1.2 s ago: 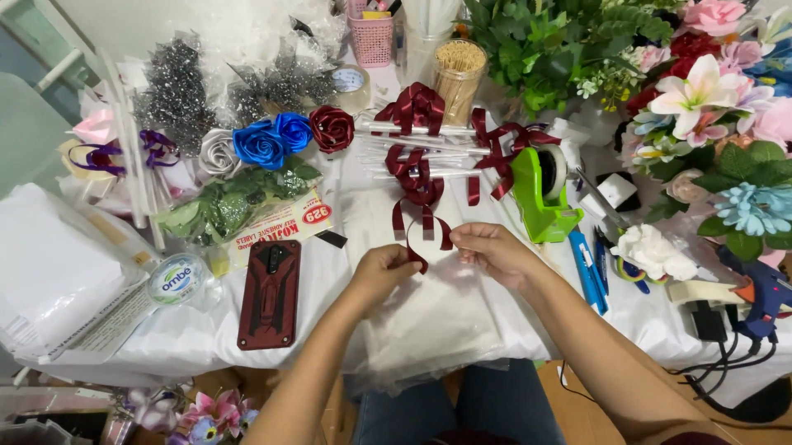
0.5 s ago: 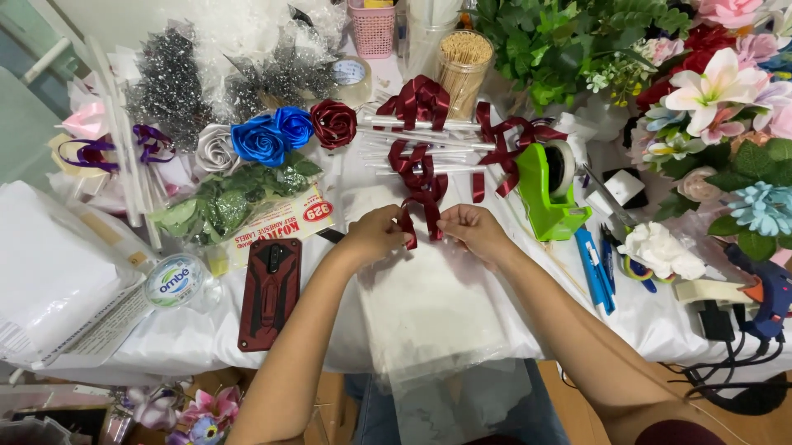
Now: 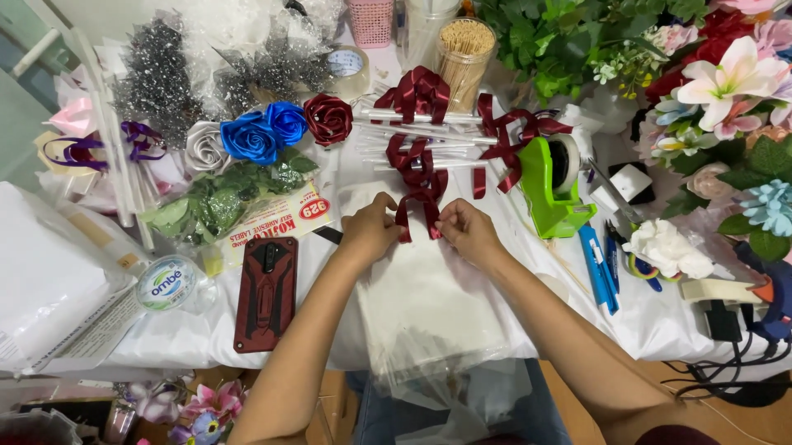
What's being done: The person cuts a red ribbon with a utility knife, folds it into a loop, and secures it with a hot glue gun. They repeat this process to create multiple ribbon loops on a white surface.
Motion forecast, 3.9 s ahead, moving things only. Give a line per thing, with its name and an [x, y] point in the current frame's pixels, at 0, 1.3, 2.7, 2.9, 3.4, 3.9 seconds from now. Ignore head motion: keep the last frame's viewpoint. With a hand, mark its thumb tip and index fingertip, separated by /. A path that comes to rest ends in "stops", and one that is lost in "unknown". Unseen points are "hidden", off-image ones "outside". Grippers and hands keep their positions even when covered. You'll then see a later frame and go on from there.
left hand: [400, 233]/[396, 213] [399, 238]/[393, 217] [426, 264]/[405, 239] [425, 265]/[404, 239] [417, 264]/[396, 227] [392, 320]/[392, 317]
right hand: [441, 228]/[441, 224] [438, 226]/[437, 220] [450, 256]/[435, 239] [449, 251]/[435, 239] [463, 256]/[444, 226] [552, 301]/[553, 283]

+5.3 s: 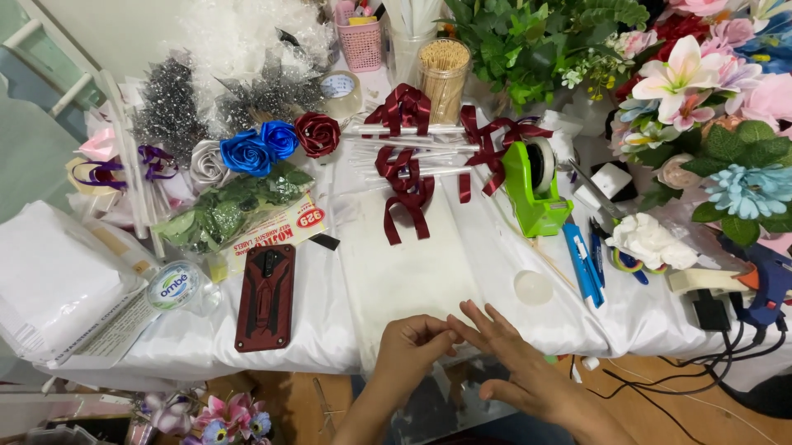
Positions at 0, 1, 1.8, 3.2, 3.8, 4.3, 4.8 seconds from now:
clear plastic sheet: [418, 321] [418, 321] [418, 321] [418, 321] [419, 315] [416, 308] [417, 304]
left hand: [455, 333]/[459, 335] [422, 311]/[422, 316] [343, 299]/[332, 283] [361, 399]/[391, 374] [373, 362]/[379, 352] [379, 328]/[369, 307] [435, 351]/[431, 325]
right hand: [478, 391]/[466, 307] [535, 284]/[483, 267] [547, 278]/[548, 263] [511, 341]/[475, 329] [506, 330]/[487, 323] [480, 301]/[473, 288] [461, 334]/[452, 310]

